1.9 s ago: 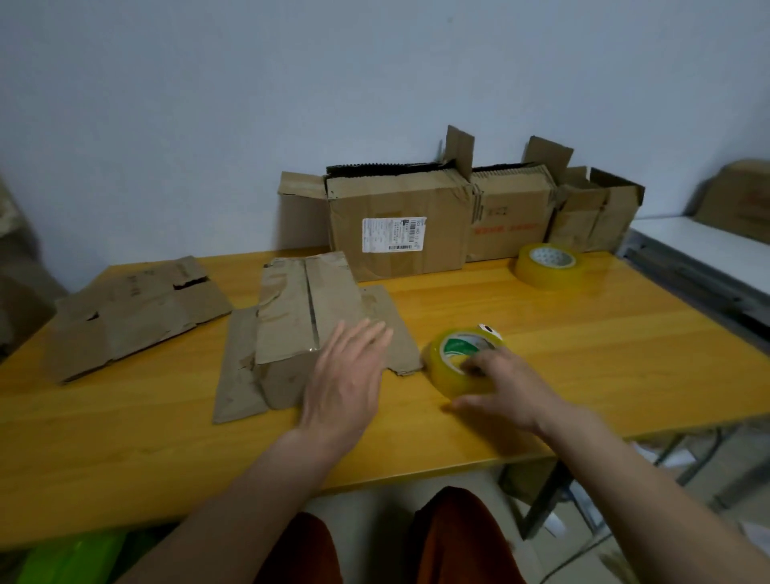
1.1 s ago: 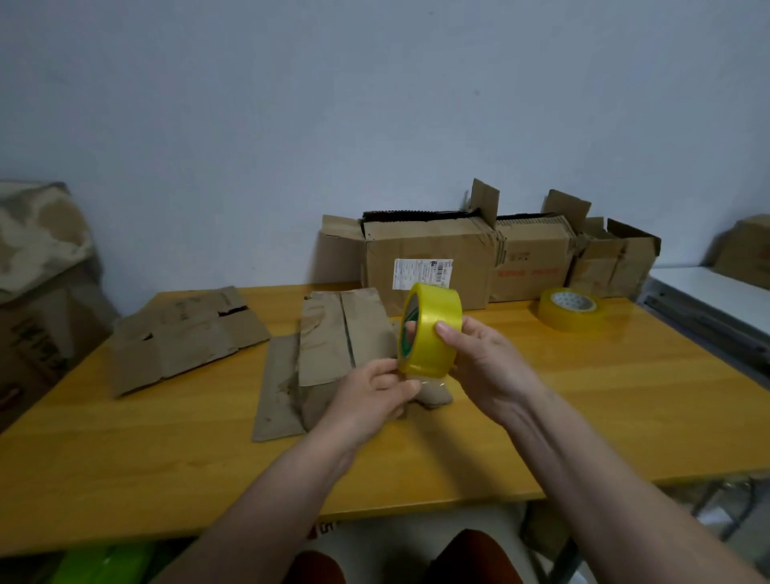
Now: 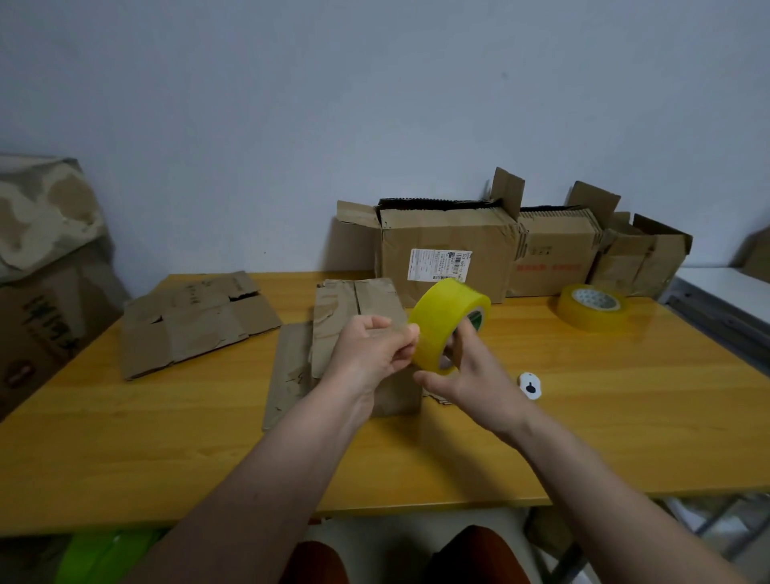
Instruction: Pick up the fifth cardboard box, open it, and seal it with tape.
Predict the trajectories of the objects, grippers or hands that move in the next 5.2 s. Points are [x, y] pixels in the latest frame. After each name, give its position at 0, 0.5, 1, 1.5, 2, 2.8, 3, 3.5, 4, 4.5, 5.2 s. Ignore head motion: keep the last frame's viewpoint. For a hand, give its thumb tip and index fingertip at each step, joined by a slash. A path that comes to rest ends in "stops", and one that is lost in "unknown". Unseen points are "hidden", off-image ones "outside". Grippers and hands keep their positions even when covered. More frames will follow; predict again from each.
small cardboard box: [351, 331] [351, 331] [351, 331] [351, 331] [351, 331] [351, 331] [351, 331] [359, 345] [342, 347] [315, 362] [402, 356]
yellow tape roll with green core: [448, 325] [443, 342] [433, 307] [485, 320] [488, 344] [475, 357] [478, 352] [461, 370] [438, 385] [377, 448] [335, 430]
small white box cutter: [529, 385] [529, 385] [529, 385] [529, 385] [529, 385] [529, 385] [529, 385] [529, 385] [529, 385] [529, 385] [441, 358]
left hand: [416, 327]/[395, 319] [418, 336]/[421, 317] [365, 303]/[377, 311] [371, 326]/[377, 332] [326, 342]/[329, 363] [288, 355]/[291, 379] [292, 345]/[294, 370] [302, 369]/[310, 391] [283, 364]/[292, 347] [343, 399]/[311, 364] [351, 370]/[366, 342]
right hand: [412, 373]/[420, 323] [419, 351]/[411, 318] [433, 349]/[472, 288] [493, 329]/[505, 294] [515, 360]/[508, 324] [509, 359]/[502, 330] [512, 350]/[503, 325] [484, 358]/[473, 334] [442, 377]/[440, 347] [378, 415]/[377, 420] [539, 387]/[526, 385]

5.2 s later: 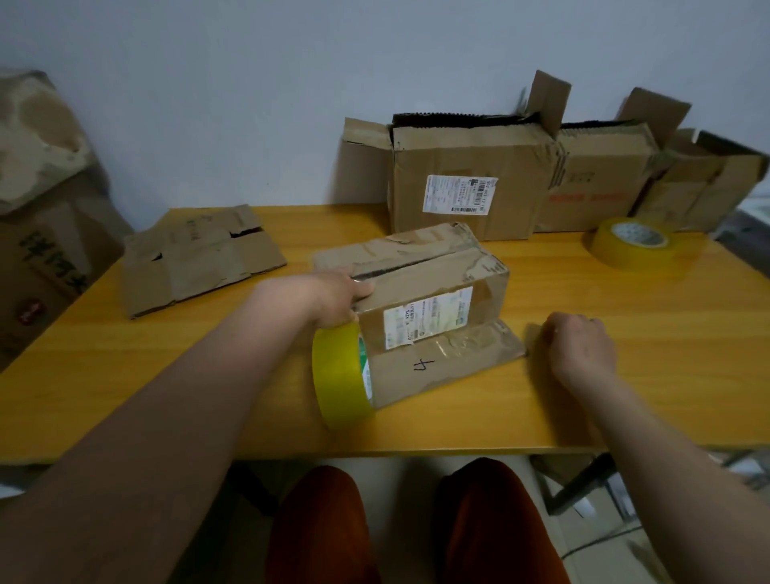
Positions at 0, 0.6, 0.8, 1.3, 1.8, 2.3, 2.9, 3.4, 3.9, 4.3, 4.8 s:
small cardboard box: [415, 299] [431, 282] stops
yellow tape roll with green core: [343, 373] [344, 349] [351, 354] [363, 377] [365, 375] [367, 377] [365, 377] [361, 386] [361, 387] [361, 389] [368, 397]
small white box cutter: [444, 296] [362, 271] [364, 270] [360, 268] [376, 286] [374, 299] [433, 340] stops
left hand: [359, 312]/[376, 282] [350, 291]/[341, 300] [374, 321]/[353, 307] [345, 298]/[357, 335] [355, 323]/[351, 301] [346, 321]/[348, 296] [359, 328]/[348, 297] [357, 328]/[340, 308] [337, 324]/[320, 306] [341, 333]/[336, 315] [355, 333]/[354, 334]
right hand: [566, 331]/[550, 330] [359, 267]/[365, 270] [365, 261]/[366, 269] [358, 265]/[356, 264] [384, 277]/[367, 267] [370, 297]/[367, 294] [423, 310]/[431, 309] [354, 296]/[338, 268] [351, 321]/[356, 330] [353, 318]/[354, 327] [363, 333]/[370, 269]

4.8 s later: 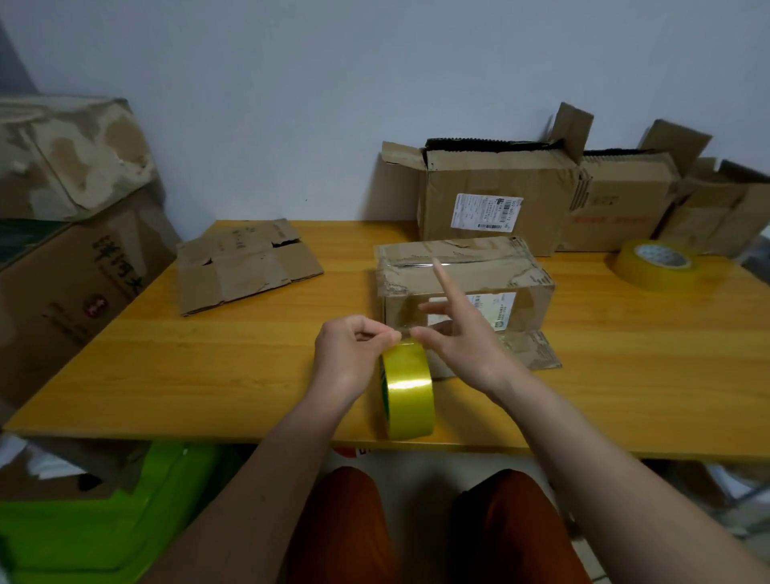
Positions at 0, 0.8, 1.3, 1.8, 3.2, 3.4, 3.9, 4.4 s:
small cardboard box: [464, 291] [462, 290] [450, 293] [431, 305] [400, 292] stops
yellow tape roll with green core: [408, 390] [587, 345] [631, 358] stops
small white box cutter: [460, 351] [460, 351] [460, 351] [452, 363] [542, 331] stops
left hand: [398, 331]/[398, 332] [516, 291]/[512, 271] [444, 292]/[407, 283] [367, 327]/[393, 293] [387, 353]/[387, 303] [374, 349]/[378, 298] [336, 336]/[363, 298] [328, 326]/[362, 299]
right hand: [406, 331]/[413, 274] [590, 360]/[592, 302] [492, 326]/[488, 305] [461, 369]/[454, 351] [420, 316]/[419, 285] [414, 326]/[418, 291] [365, 329]/[384, 276] [346, 323]/[375, 274]

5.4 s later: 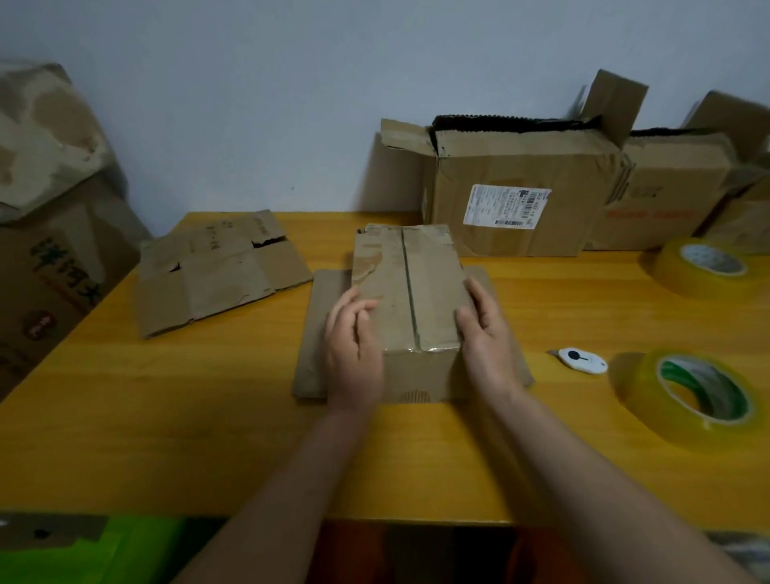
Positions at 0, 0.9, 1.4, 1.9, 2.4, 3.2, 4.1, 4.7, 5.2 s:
small cardboard box: [409, 313] [381, 399] [407, 349] [438, 329] stops
yellow tape roll with green core: [694, 399] [694, 399] [694, 399] [694, 399] [644, 393] [560, 425] [535, 432] [552, 455] [599, 402]
left hand: [357, 313]/[377, 303] [323, 431]/[362, 389] [461, 413]/[483, 365] [460, 391]/[472, 329] [582, 442]/[566, 355] [503, 393]/[510, 388] [485, 414]/[495, 425] [488, 397]/[490, 419] [433, 379]/[444, 388]
right hand: [459, 306]/[470, 275] [440, 319]/[448, 287] [503, 343]/[495, 350] [573, 365]/[581, 345] [636, 409]/[651, 386] [547, 429]/[548, 399] [518, 438]/[530, 395] [541, 510]/[562, 403] [601, 405]/[622, 363]

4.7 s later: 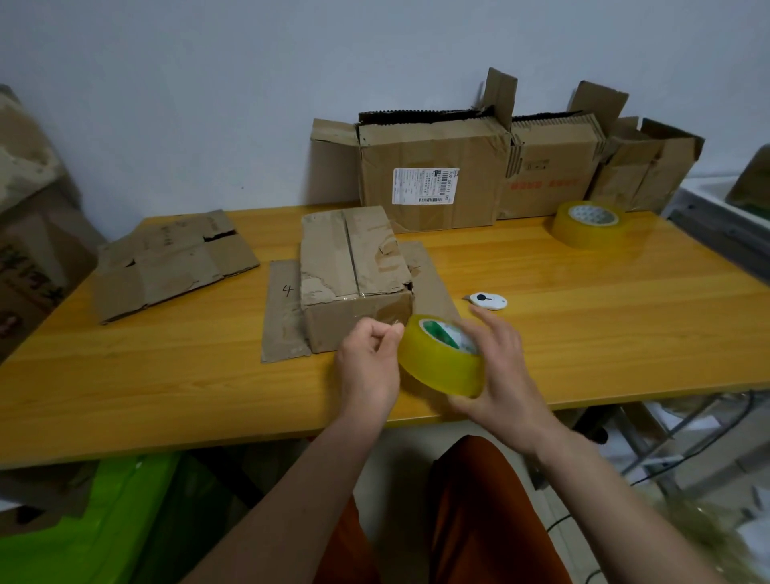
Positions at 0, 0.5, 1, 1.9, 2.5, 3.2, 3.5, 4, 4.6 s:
small cardboard box: [354, 279] [354, 279] [354, 279] [349, 275] [327, 282] [358, 272] [369, 272] [398, 275] [409, 265]
yellow tape roll with green core: [442, 355] [471, 311] [466, 295] [447, 288] [422, 316] [375, 359] [375, 359] [349, 349] [349, 319]
small white box cutter: [487, 300] [487, 300] [487, 300] [487, 300] [487, 300] [487, 300] [484, 301] [543, 308] [366, 259]
left hand: [394, 321]/[397, 336] [346, 306]/[354, 312] [289, 301]/[298, 318] [286, 292]/[293, 310] [261, 292]/[263, 281] [364, 305]/[337, 272] [360, 310]/[343, 275] [357, 303]/[363, 269] [333, 276]/[316, 284]
right hand: [437, 397]/[446, 316] [474, 314]/[484, 280] [497, 301]/[494, 268] [476, 287]/[472, 255] [437, 318]/[441, 297] [414, 300]/[412, 327] [493, 305]/[488, 300] [549, 313]/[557, 302] [363, 262]/[359, 269]

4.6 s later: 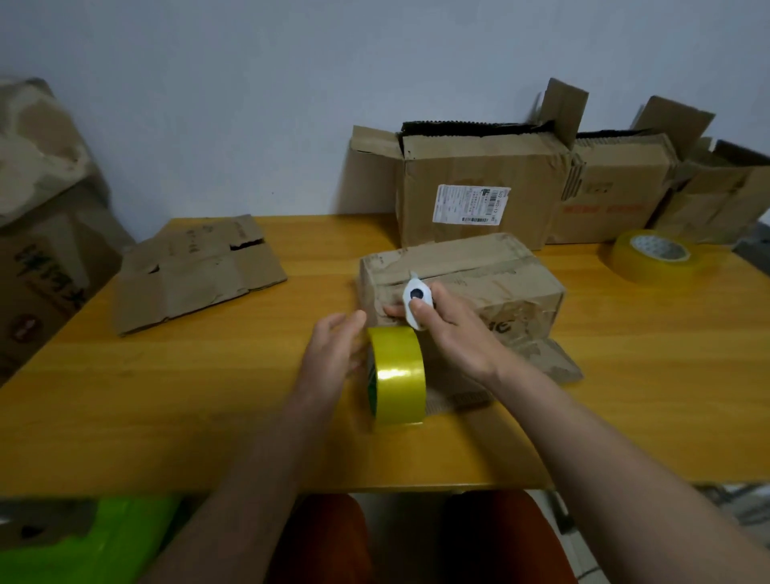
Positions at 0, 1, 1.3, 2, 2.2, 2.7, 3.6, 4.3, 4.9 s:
yellow tape roll with green core: [396, 374] [397, 433] [398, 433] [399, 430] [399, 429] [399, 427] [396, 441] [385, 467] [388, 468]
small white box cutter: [417, 301] [410, 295] [418, 327] [498, 370] [548, 372] [581, 365] stops
left hand: [373, 312]/[351, 314] [393, 356]/[389, 353] [385, 363]/[386, 333] [394, 357]/[377, 330] [394, 353]/[376, 331] [395, 353]/[381, 333] [375, 363]/[361, 332] [368, 365]/[371, 337] [376, 351]/[379, 365]
right hand: [409, 298]/[403, 306] [405, 301]/[410, 303] [423, 327]/[404, 313] [507, 362]/[504, 361] [560, 364]/[546, 360] [435, 310]/[426, 290] [397, 291]/[395, 289] [396, 342]/[391, 363] [403, 361]/[407, 322]

